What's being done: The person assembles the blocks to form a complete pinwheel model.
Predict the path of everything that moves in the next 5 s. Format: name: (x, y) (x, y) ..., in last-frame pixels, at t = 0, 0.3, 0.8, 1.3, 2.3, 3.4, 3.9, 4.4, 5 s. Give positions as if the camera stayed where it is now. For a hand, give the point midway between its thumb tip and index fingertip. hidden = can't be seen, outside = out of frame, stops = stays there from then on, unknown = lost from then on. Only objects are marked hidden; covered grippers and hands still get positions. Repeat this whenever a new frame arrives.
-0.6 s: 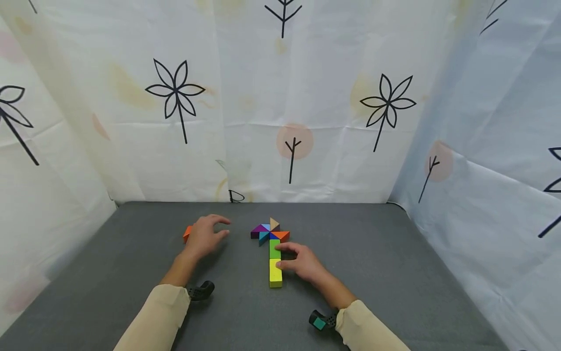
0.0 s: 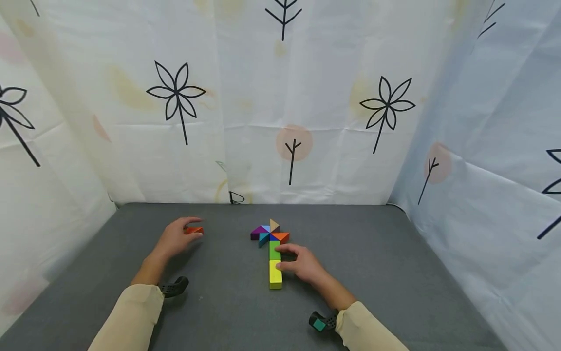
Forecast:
orange triangular block: (194, 231) (196, 232) (197, 236) (196, 235) (228, 237) (253, 250) (253, 253) (263, 250) (266, 249)
left hand: (198, 228) (191, 231) (192, 232) (193, 235) (226, 237) (252, 248) (251, 260) (263, 259) (267, 255)

